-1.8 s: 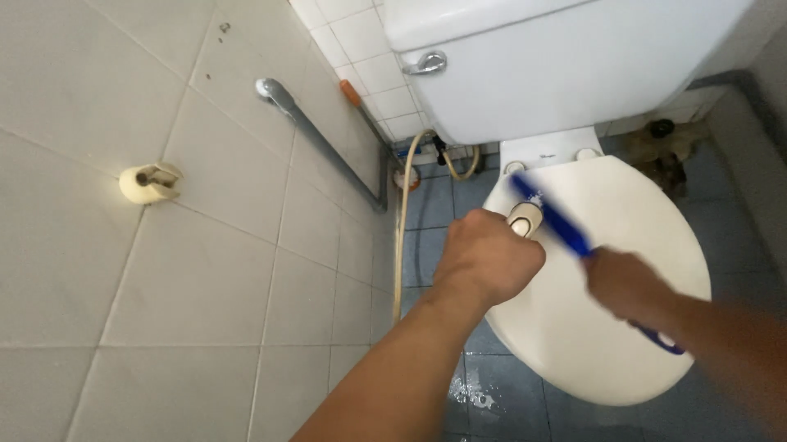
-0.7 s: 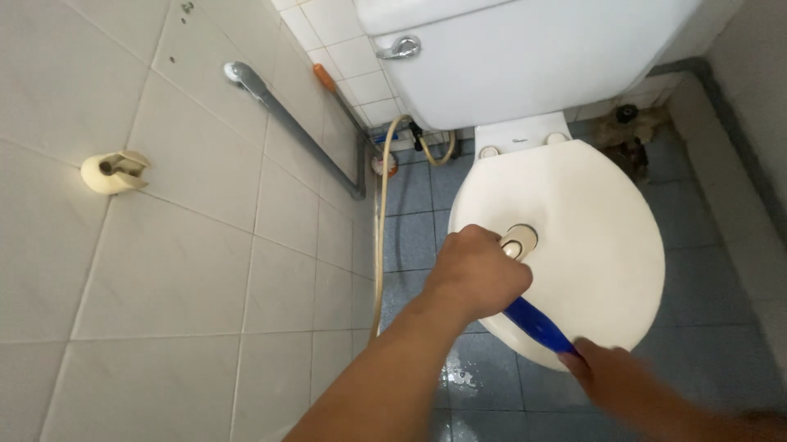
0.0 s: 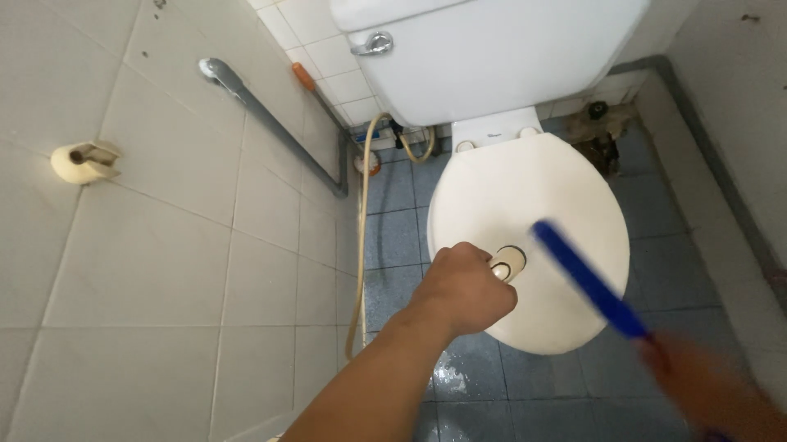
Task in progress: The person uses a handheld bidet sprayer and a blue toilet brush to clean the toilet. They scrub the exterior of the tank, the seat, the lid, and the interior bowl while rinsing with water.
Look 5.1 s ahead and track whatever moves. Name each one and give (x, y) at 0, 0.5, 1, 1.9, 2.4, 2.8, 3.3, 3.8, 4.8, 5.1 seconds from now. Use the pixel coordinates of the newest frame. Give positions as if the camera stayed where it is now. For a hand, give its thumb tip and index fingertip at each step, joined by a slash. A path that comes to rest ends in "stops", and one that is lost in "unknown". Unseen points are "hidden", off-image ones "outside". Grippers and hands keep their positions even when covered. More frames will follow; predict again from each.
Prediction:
cream handheld bidet sprayer: (505, 264) (521, 283) (509, 264) (442, 208) (484, 214) (535, 249) (464, 261) (373, 276) (423, 263) (476, 256)
blue brush with white bristles: (607, 302) (607, 305) (587, 338) (497, 189) (594, 197) (658, 223) (512, 235) (452, 261) (504, 235) (631, 242)
left hand: (496, 297)/(495, 288) (512, 321)/(501, 308) (503, 296)/(497, 295) (445, 238)/(443, 235) (486, 244)/(481, 238) (527, 281)/(524, 277) (455, 297)/(460, 289) (377, 313)/(378, 304) (418, 298)/(423, 291) (466, 286)/(468, 281)
right hand: (645, 349)/(656, 368) (652, 355)/(659, 375) (640, 372)/(648, 384) (511, 209)/(529, 231) (599, 252)/(616, 276) (677, 269)/(691, 304) (535, 246)/(553, 259) (476, 243)/(501, 240) (526, 243)/(549, 251) (652, 282)/(674, 307)

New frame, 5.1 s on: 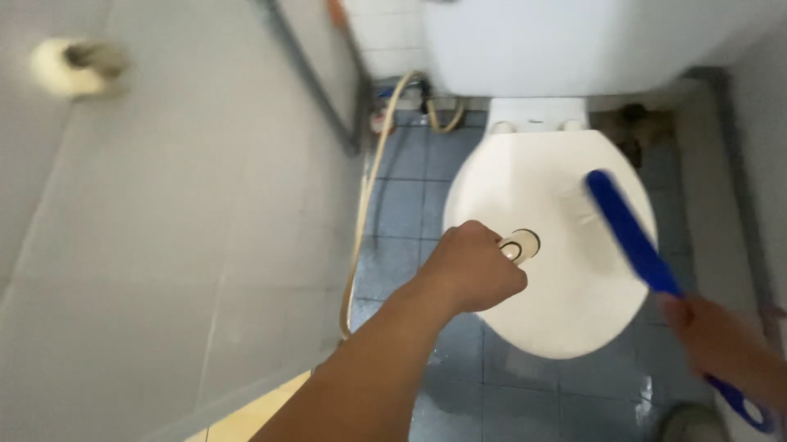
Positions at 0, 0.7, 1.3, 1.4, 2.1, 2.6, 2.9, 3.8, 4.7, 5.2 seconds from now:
cream handheld bidet sprayer: (518, 247) (629, 258) (691, 220) (697, 221) (730, 224) (732, 245) (690, 252) (608, 316) (566, 287) (558, 234)
blue brush with white bristles: (644, 258) (706, 234) (682, 177) (702, 179) (703, 201) (683, 257) (664, 305) (667, 310) (581, 302) (572, 244)
left hand: (504, 277)/(501, 272) (615, 284)/(602, 286) (680, 249)/(658, 250) (686, 252)/(662, 256) (717, 250)/(675, 252) (711, 271)/(671, 275) (676, 282)/(637, 278) (586, 344)/(563, 342) (549, 320)/(531, 316) (547, 263)/(529, 262)
right hand: (658, 301)/(671, 328) (707, 272)/(711, 307) (682, 203)/(679, 246) (699, 207)/(698, 244) (697, 208)/(708, 231) (681, 264)/(681, 278) (669, 319)/(664, 335) (661, 316)/(658, 320) (596, 336)/(602, 373) (584, 265)/(590, 290)

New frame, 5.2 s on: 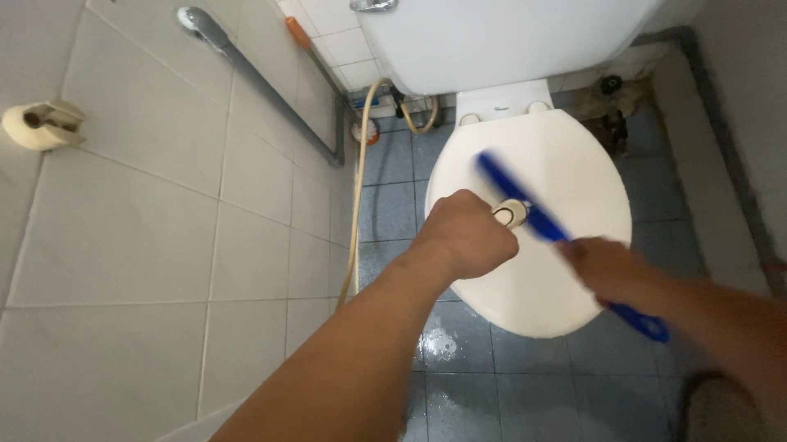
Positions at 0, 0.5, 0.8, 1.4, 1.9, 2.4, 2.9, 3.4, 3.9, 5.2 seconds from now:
cream handheld bidet sprayer: (509, 215) (485, 185) (476, 182) (539, 213) (546, 228) (540, 230) (502, 208) (407, 132) (405, 130) outside
blue brush with white bristles: (545, 223) (511, 217) (531, 154) (568, 269) (697, 252) (676, 262) (700, 267) (772, 84) outside outside
white toilet lid: (534, 219) (534, 219) (534, 219) (534, 219) (534, 219) (534, 219) (545, 211) (555, 134) outside outside
left hand: (499, 244)/(487, 245) (493, 213)/(469, 217) (469, 212)/(466, 211) (533, 249)/(519, 246) (530, 258)/(523, 267) (535, 261)/(525, 260) (507, 236)/(499, 237) (423, 153)/(419, 167) (424, 159)/(420, 160) (509, 3)/(488, 27)
right hand: (558, 242)/(569, 267) (508, 231)/(532, 248) (542, 171)/(560, 201) (593, 295)/(603, 324) (654, 281)/(654, 303) (617, 302)/(624, 309) (644, 292)/(636, 296) (693, 118)/(676, 131) outside outside

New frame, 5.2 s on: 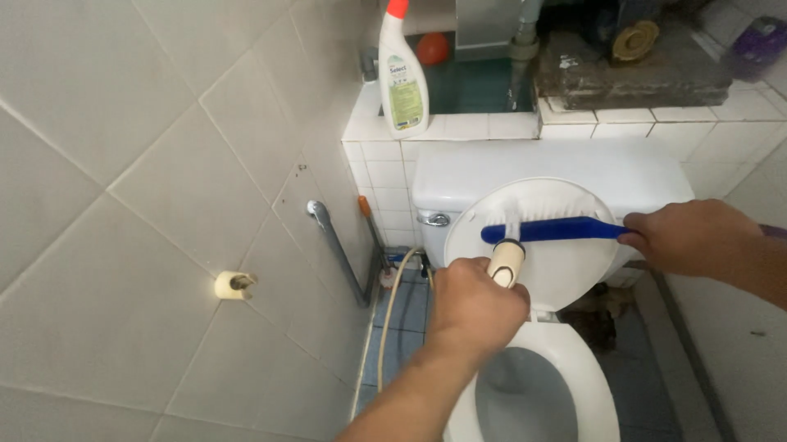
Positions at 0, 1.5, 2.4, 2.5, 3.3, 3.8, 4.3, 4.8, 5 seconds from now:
cream handheld bidet sprayer: (505, 264) (498, 232) (459, 249) (456, 253) (464, 295) (475, 309) (494, 300) (510, 285) (510, 278)
blue brush with white bristles: (571, 228) (575, 249) (535, 246) (524, 251) (516, 293) (559, 322) (570, 316) (583, 310) (587, 281)
left hand: (520, 293)/(509, 294) (510, 253)/(505, 260) (472, 268)/(465, 272) (469, 272)/(459, 273) (464, 315)/(464, 314) (479, 330)/(476, 331) (493, 320)/(492, 323) (511, 304)/(511, 309) (518, 297)/(513, 303)
right hand: (624, 245)/(649, 240) (621, 258)/(653, 269) (575, 266)/(601, 273) (569, 264)/(594, 270) (548, 303)/(572, 310) (573, 326)/(583, 333) unknown

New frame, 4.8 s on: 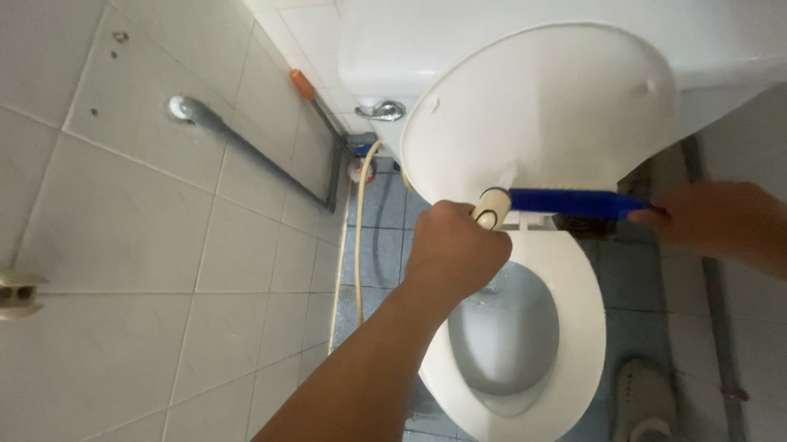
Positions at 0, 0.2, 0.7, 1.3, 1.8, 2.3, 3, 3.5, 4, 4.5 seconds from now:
cream handheld bidet sprayer: (491, 210) (491, 203) (507, 157) (492, 143) (491, 145) (500, 153) (512, 168) (505, 179) (500, 186) (483, 208)
blue brush with white bristles: (584, 204) (597, 168) (601, 137) (593, 162) (588, 152) (628, 113) (612, 191) (585, 189) (575, 185) (543, 214)
left hand: (490, 240)/(490, 242) (500, 234)/(493, 238) (517, 193)/(506, 193) (505, 176)/(492, 188) (502, 180)/(492, 196) (517, 185)/(504, 199) (529, 206)/(516, 216) (518, 216)/(509, 226) (511, 220)/(502, 230) (489, 236)/(483, 241)
right hand: (638, 213)/(676, 224) (658, 198)/(699, 211) (676, 161)/(719, 168) (667, 173)/(700, 181) (662, 175)/(695, 182) (710, 149)/(738, 155) (667, 202)/(693, 215) (640, 208)/(665, 214) (634, 205)/(659, 218) (593, 220)/(619, 234)

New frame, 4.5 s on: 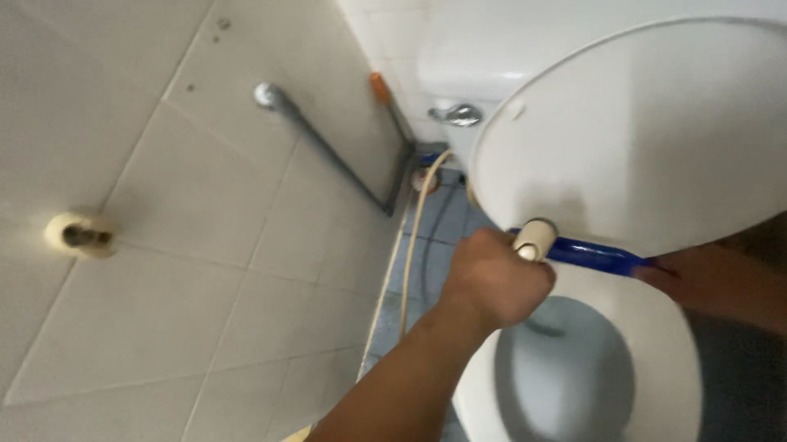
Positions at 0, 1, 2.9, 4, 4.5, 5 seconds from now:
cream handheld bidet sprayer: (532, 242) (547, 242) (649, 199) (550, 308) (486, 323) (521, 347)
blue brush with white bristles: (594, 255) (631, 243) outside (722, 337) (621, 291) (636, 335)
left hand: (536, 271)/(529, 276) (539, 276)/(531, 284) (650, 242)/(623, 244) (544, 353)/(516, 331) (482, 367)/(460, 349) (502, 383)/(497, 374)
right hand: (651, 270)/(680, 289) (689, 259)/(724, 276) outside (736, 388)/(746, 398) (650, 327)/(660, 363) (632, 391)/(638, 410)

